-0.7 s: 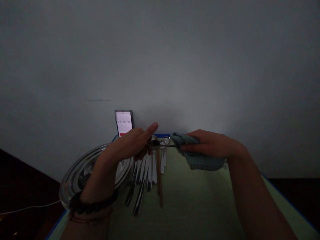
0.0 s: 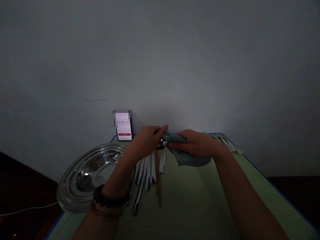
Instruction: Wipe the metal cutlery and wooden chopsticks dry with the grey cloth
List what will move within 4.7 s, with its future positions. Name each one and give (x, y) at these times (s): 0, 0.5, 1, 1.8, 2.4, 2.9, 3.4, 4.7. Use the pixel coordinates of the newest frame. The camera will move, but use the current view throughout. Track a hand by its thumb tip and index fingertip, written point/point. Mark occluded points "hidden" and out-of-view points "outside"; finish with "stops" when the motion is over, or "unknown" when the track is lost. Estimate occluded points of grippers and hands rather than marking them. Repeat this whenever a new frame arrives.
grey cloth: (185, 153) (189, 146) (186, 151) (187, 152) (188, 150) (194, 146) (189, 146) (186, 115)
round metal spoon: (165, 143) (169, 138) (164, 140) (164, 136) (166, 139) (165, 135) (169, 135) (153, 120)
left hand: (169, 127)/(162, 142) (155, 124)/(151, 138) (164, 145)/(165, 139) (168, 142)/(170, 132) (169, 143)/(168, 137) (156, 136)/(154, 132) (167, 135)/(163, 121) (155, 116)/(158, 127)
right hand: (169, 147)/(175, 151) (176, 143)/(182, 143) (172, 148)/(177, 149) (171, 145)/(179, 150) (175, 145)/(179, 149) (178, 140)/(185, 144) (175, 140)/(179, 144) (204, 101)/(187, 102)

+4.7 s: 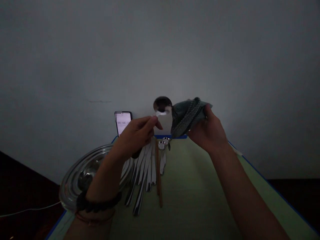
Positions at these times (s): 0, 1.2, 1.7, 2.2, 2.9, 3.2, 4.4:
grey cloth: (187, 116) (182, 123) (182, 127) (190, 142) (191, 161) (188, 140) (188, 129)
round metal spoon: (154, 121) (167, 133) (166, 136) (165, 140) (159, 145) (164, 137) (165, 137)
left hand: (157, 117)/(159, 128) (168, 136)/(165, 147) (172, 138)/(170, 148) (164, 137)/(159, 146) (172, 146)/(172, 154) (164, 135)/(160, 143) (162, 141)/(158, 153)
right hand: (205, 102)/(188, 103) (187, 113)/(179, 115) (178, 122)/(176, 122) (187, 141)/(182, 141) (180, 159)/(180, 162) (181, 135)/(180, 135) (184, 127)/(181, 125)

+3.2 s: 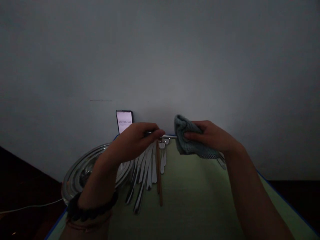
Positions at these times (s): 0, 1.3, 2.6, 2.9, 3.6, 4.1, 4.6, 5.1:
grey cloth: (189, 139) (190, 128) (177, 128) (182, 124) (191, 164) (182, 125) (186, 118) (179, 118)
round metal spoon: (166, 136) (167, 136) hidden hidden (165, 146) (155, 132) (164, 128) (162, 125)
left hand: (166, 133)/(161, 142) (164, 140)/(160, 151) (217, 167)/(216, 183) (161, 125)/(169, 143) (148, 113)/(148, 126) (116, 103)/(123, 126) (138, 112)/(141, 128) (136, 109)/(138, 124)
right hand: (183, 134)/(181, 134) (185, 126)/(182, 124) (174, 123)/(168, 126) (181, 115)/(175, 122) (184, 160)/(187, 160) (175, 121)/(176, 122) (195, 108)/(187, 112) (183, 110)/(178, 113)

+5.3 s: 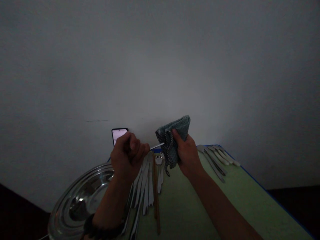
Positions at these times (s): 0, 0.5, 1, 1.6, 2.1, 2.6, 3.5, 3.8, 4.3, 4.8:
grey cloth: (171, 136) (170, 140) (171, 137) (170, 138) (185, 173) (189, 170) (184, 133) (180, 133) (169, 142) (175, 138)
round metal spoon: (154, 147) (152, 148) (155, 148) (150, 146) (163, 165) (162, 161) (159, 137) (171, 151) (161, 142) (159, 145)
left hand: (130, 133)/(132, 150) (126, 130)/(129, 148) (133, 133)/(137, 152) (125, 131)/(127, 151) (148, 138)/(147, 154) (159, 156)/(148, 175) (141, 136)/(138, 158) (167, 170)/(161, 180) (153, 159)/(146, 174) (151, 163)/(148, 171)
right hand: (173, 130)/(171, 133) (171, 131)/(168, 139) (175, 131)/(172, 131) (171, 132)/(168, 132) (177, 170)/(176, 172) (182, 168)/(182, 170) (181, 129)/(179, 131) (182, 125)/(176, 128) (175, 136)/(172, 134) (180, 128)/(173, 125)

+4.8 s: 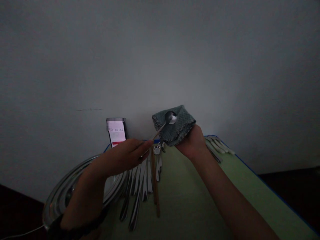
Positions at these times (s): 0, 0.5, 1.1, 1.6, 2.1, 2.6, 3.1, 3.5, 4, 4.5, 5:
grey cloth: (175, 125) (180, 133) (190, 164) (169, 163) (186, 118) (180, 123) (188, 115) (188, 119) (172, 130) (177, 127) (171, 147)
round metal spoon: (158, 133) (158, 135) (164, 157) (196, 169) (162, 129) (169, 128) (163, 129) (168, 130) (184, 117) (173, 106) (155, 139)
left hand: (150, 151)/(146, 159) (144, 136)/(132, 155) (152, 154)/(138, 168) (161, 160)/(156, 167) (149, 129)/(141, 147) (163, 130)/(158, 149) (149, 137)/(135, 155) (153, 138)/(141, 154) (163, 137)/(155, 155) (142, 123)/(149, 132) (149, 127)/(150, 134)
right hand: (180, 115)/(173, 112) (175, 133)/(173, 133) (183, 163)/(183, 165) (165, 164)/(169, 166) (183, 117)/(181, 118) (184, 116)/(177, 119) (184, 115)/(184, 116) (192, 112)/(181, 114) (178, 120)/(170, 124) (172, 121)/(168, 127) (166, 145)/(166, 152)

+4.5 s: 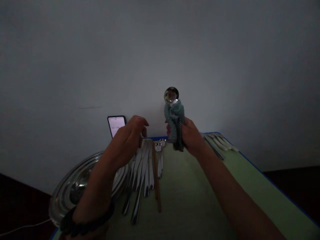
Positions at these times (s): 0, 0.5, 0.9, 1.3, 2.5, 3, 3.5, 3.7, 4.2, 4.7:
grey cloth: (175, 123) (170, 144) (187, 140) (178, 147) (177, 146) (181, 141) (180, 154) stops
round metal spoon: (172, 101) (154, 136) (157, 134) (154, 137) (157, 138) (153, 133) (174, 138) (185, 142) (212, 139) (209, 140)
left hand: (140, 120)/(148, 128) (148, 124)/(149, 131) (137, 119)/(139, 128) (133, 117)/(134, 128) (142, 122)/(143, 130) (130, 118)/(132, 124) (153, 123)/(156, 127) (178, 136)/(176, 130) (178, 163)/(178, 150) (177, 164)/(178, 152)
right hand: (171, 118)/(167, 123) (166, 142)/(165, 149) (181, 139)/(187, 146) (171, 145)/(178, 151) (169, 144)/(173, 149) (175, 138)/(177, 142) (190, 122)/(179, 127) (189, 144)/(183, 151) (214, 136)/(213, 137) (209, 140)/(209, 139)

